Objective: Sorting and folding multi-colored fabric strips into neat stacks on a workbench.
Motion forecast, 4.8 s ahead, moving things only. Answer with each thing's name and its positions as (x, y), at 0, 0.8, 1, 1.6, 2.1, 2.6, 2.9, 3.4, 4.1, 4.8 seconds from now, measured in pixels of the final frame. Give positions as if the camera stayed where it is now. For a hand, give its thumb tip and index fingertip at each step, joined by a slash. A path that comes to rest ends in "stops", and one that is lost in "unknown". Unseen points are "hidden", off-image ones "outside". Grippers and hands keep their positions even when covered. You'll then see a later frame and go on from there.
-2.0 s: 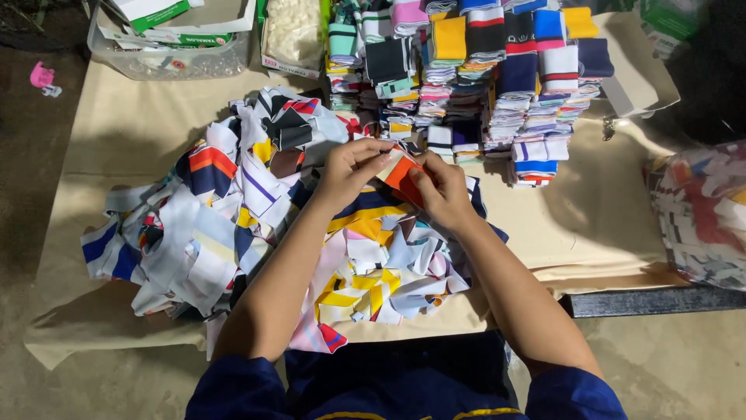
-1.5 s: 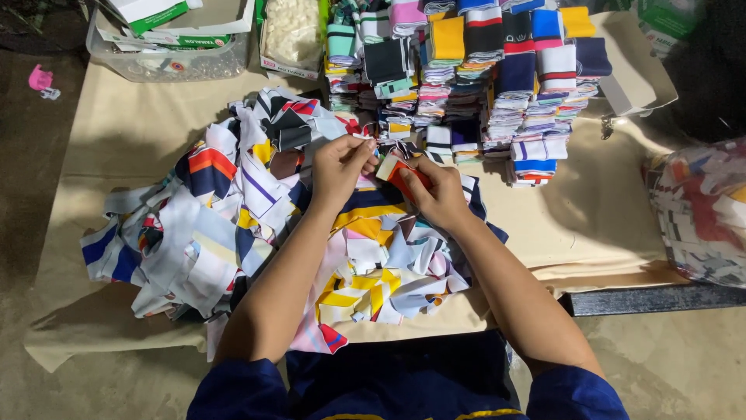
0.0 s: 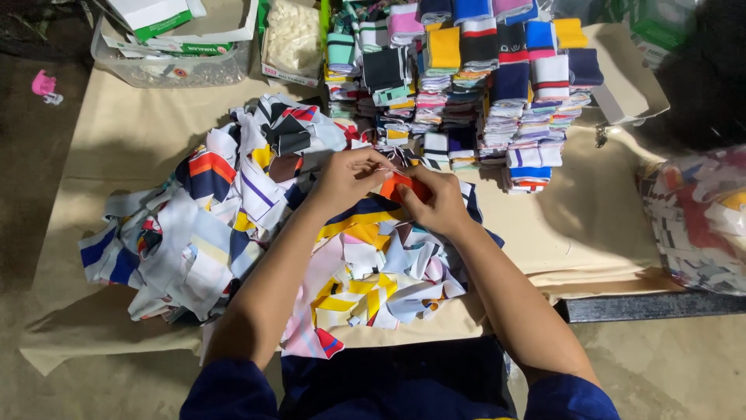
orange fabric strip: (400, 187) (387, 179) (390, 177) (395, 173) (407, 163) (392, 177) (378, 183) (384, 183) (386, 180) (391, 182)
left hand: (388, 172)/(395, 165) (368, 173)/(382, 168) (366, 173)/(378, 168) (362, 169)/(367, 158) (354, 168)/(372, 167) (382, 172)/(384, 175) (383, 180)/(381, 172) (375, 181)/(381, 175) (375, 179)/(387, 186) (374, 179)/(385, 181)
right hand: (401, 183)/(397, 180) (415, 189)/(412, 174) (413, 191)/(413, 176) (432, 171)/(431, 164) (450, 155)/(457, 143) (390, 179)/(404, 166) (398, 178)/(390, 163) (421, 208)/(433, 201) (396, 189)/(395, 178) (442, 204)/(423, 199)

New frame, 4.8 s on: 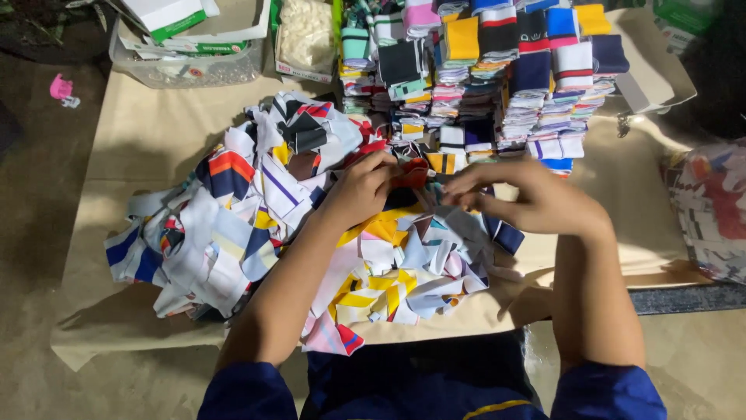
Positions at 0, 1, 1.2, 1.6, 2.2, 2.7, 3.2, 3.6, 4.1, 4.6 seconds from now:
left hand: (392, 175)/(402, 176) (396, 176)/(403, 184) (394, 174)/(405, 178) (394, 179)/(402, 179) (391, 179)/(401, 172) (402, 180)/(405, 174) (396, 179)/(400, 177) (397, 169)/(405, 165) (408, 179)/(414, 175) (387, 158)/(378, 178)
right hand: (465, 199)/(445, 194) (408, 185)/(414, 178) (419, 182)/(427, 177) (424, 184)/(424, 178) (421, 185)/(416, 156) (426, 188)/(421, 167) (458, 215)/(456, 197) (441, 157)/(452, 185) (408, 183)/(411, 154) (425, 175)/(422, 164)

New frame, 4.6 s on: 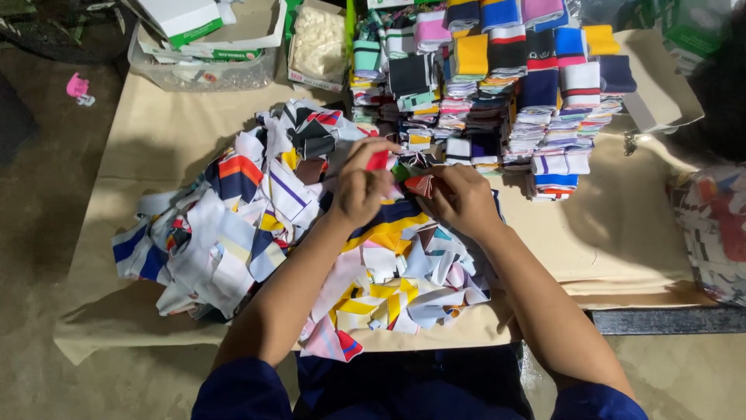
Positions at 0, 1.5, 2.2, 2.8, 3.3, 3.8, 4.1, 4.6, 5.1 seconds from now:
orange fabric strip: (418, 184) (416, 188) (421, 190) (412, 201) (415, 185) (413, 196) (412, 194) (414, 192) (416, 182)
left hand: (395, 169)/(385, 188) (407, 187)/(413, 180) (410, 199)/(413, 176) (413, 199)/(419, 191) (410, 193)/(412, 174) (404, 184)/(411, 176) (401, 183)/(413, 172) (409, 191)/(413, 173) (416, 192)/(414, 166)
right hand: (431, 187)/(429, 176) (425, 194)/(426, 182) (444, 184)/(438, 178) (422, 199)/(418, 185) (420, 184)/(415, 179) (424, 188)/(414, 176) (427, 186)/(416, 177) (430, 186)/(411, 181) (423, 183)/(419, 167)

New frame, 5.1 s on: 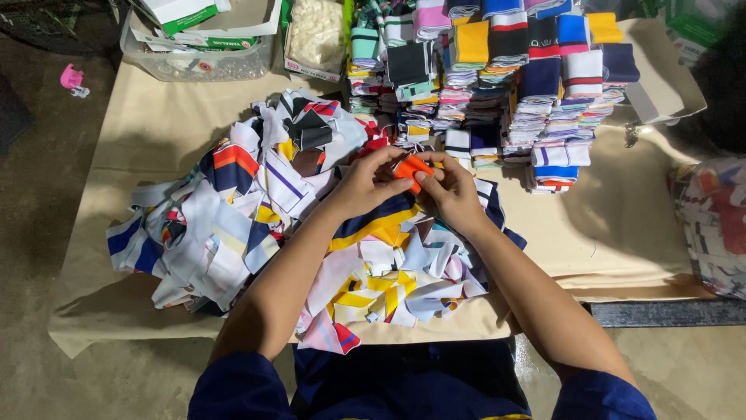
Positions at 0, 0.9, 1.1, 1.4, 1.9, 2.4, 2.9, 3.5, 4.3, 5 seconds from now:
orange fabric strip: (413, 171) (416, 178) (415, 178) (417, 181) (409, 174) (405, 169) (406, 177) (407, 190) (409, 175) (454, 147)
left hand: (412, 182)/(411, 156) (406, 174)/(415, 158) (414, 186)/(419, 155) (406, 184)/(413, 168) (409, 177)/(406, 171) (403, 166)/(399, 164) (401, 170)/(401, 171) (411, 177)/(401, 182) (408, 167)/(412, 167) (446, 153)/(450, 151)
right hand: (419, 173)/(416, 157) (416, 176)/(415, 168) (418, 178)/(414, 170) (414, 177)/(412, 172) (408, 181)/(407, 181) (403, 183)/(402, 197) (407, 179)/(403, 188) (407, 183)/(403, 190) (418, 174)/(413, 173) (459, 155)/(453, 149)

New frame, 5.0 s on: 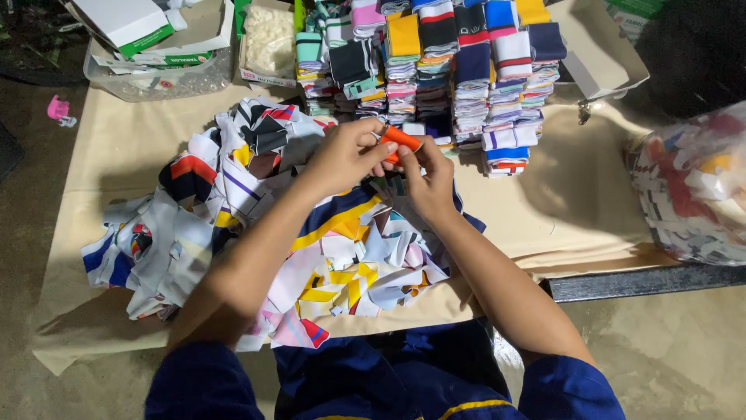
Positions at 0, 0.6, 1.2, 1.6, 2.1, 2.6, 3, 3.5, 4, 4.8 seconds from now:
orange fabric strip: (400, 141) (441, 126) (516, 125) (512, 131) stops
left hand: (391, 147)/(395, 145) (441, 138)/(438, 133) (484, 162)/(488, 157) (486, 180)/(515, 139) (499, 185)/(518, 144) (420, 188)/(423, 184) (332, 166)/(333, 160) (324, 165)/(326, 166) (313, 163)/(327, 127) (371, 182)/(374, 174)
right hand: (404, 148)/(398, 143) (450, 130)/(450, 125) (528, 113)/(522, 125) (519, 132)/(519, 127) (524, 131)/(530, 126) (542, 120)/(544, 131) (412, 187)/(418, 151) (344, 186)/(347, 180) (353, 167)/(355, 159) (340, 184)/(341, 169)

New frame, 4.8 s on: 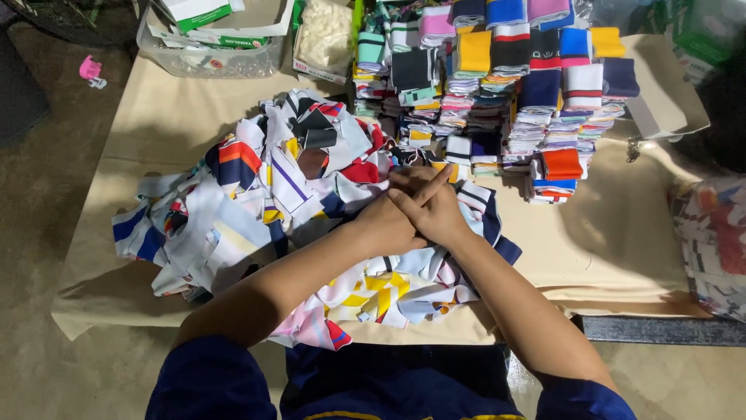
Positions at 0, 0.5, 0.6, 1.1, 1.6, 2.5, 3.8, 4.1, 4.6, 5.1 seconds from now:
red fabric strip with blue stripe: (361, 171) (361, 171) (361, 171) (361, 171) (361, 171) (361, 171) (430, 178) (424, 181) (420, 190) (415, 192)
left hand: (418, 193)/(421, 185) (386, 158)/(377, 144) (388, 159)/(382, 159) (377, 147)/(377, 137) (355, 148)/(352, 142) (330, 91)/(343, 79) (407, 184)/(412, 181) (401, 182)/(409, 165) (402, 178)/(407, 176) (402, 180)/(407, 181)
right hand: (389, 191)/(391, 176) (428, 185)/(419, 176) (409, 226)/(396, 221) (446, 193)/(457, 171) (446, 177)/(437, 143) (403, 185)/(407, 195) (449, 167)/(433, 177) (434, 170)/(428, 176) (412, 181)/(409, 179) (406, 186)/(404, 185)

